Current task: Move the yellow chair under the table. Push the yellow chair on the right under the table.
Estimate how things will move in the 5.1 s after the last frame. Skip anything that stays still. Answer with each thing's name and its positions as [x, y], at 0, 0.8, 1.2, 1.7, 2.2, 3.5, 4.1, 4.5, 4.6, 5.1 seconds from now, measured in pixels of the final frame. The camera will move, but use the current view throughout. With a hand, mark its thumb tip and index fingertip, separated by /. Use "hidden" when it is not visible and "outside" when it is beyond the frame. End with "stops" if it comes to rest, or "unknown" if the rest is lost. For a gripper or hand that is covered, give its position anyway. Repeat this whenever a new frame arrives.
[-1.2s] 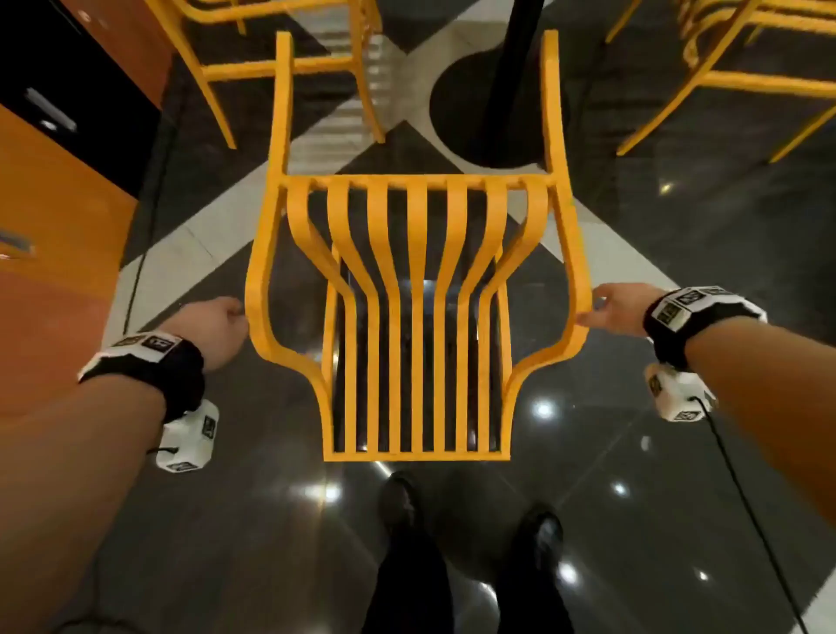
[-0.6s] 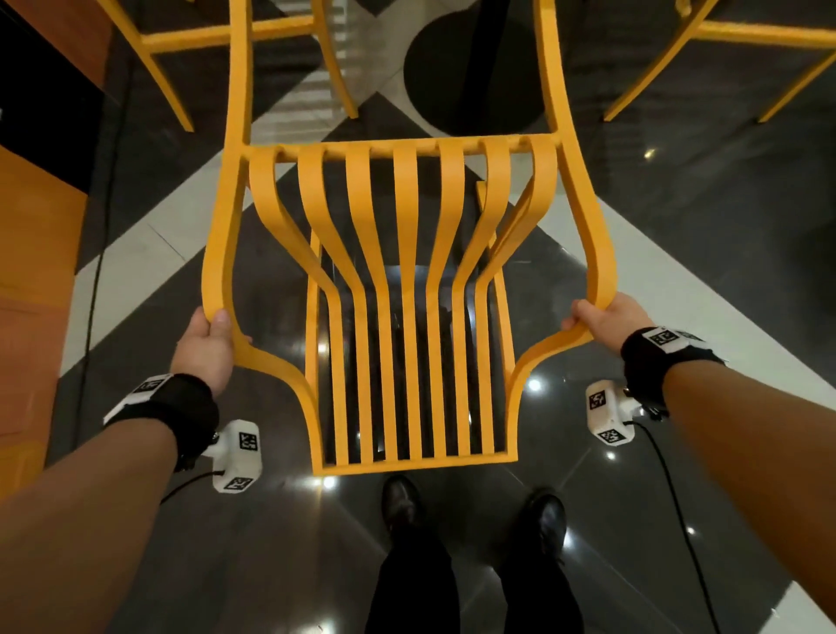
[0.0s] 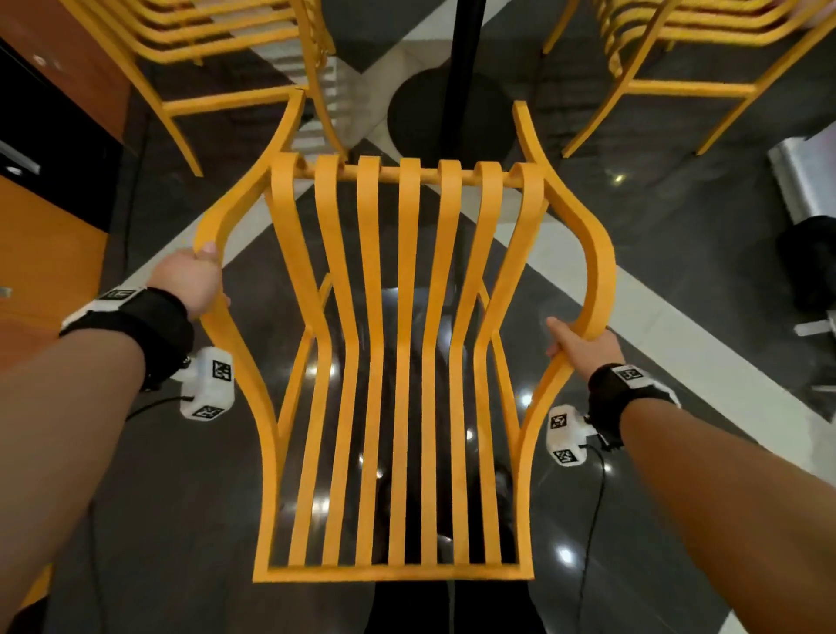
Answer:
yellow slatted armchair: [405, 346] [425, 348] [436, 352] [448, 309] [454, 256] [489, 153] [486, 145] [476, 152] [478, 152] [466, 185]
left hand: [210, 241]/[214, 275] [361, 526]/[337, 523] [361, 535]/[318, 516] [364, 489]/[353, 506] [364, 348]/[351, 305] [486, 93]/[475, 99] [485, 49]/[474, 49] [481, 45]/[464, 34] [488, 61]/[471, 15] unknown
right hand: [551, 322]/[554, 353] [606, 256]/[600, 254] [627, 260]/[630, 259] [589, 476]/[594, 433] [611, 380]/[602, 367] [712, 86]/[715, 116] [697, 55]/[695, 69] [726, 48]/[727, 51] [754, 45]/[747, 33] unknown

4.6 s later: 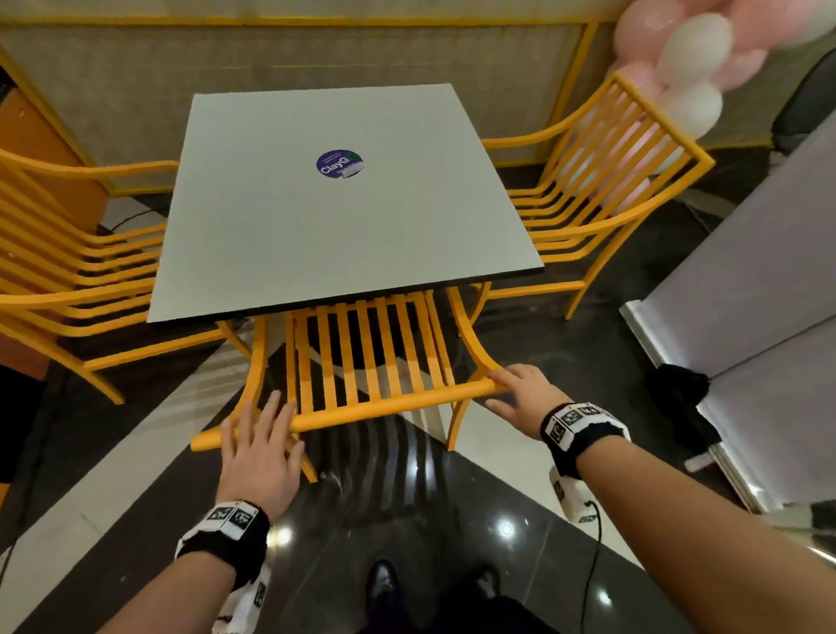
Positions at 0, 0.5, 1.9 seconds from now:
yellow slatted armchair: [366, 379] [362, 404] [362, 404]

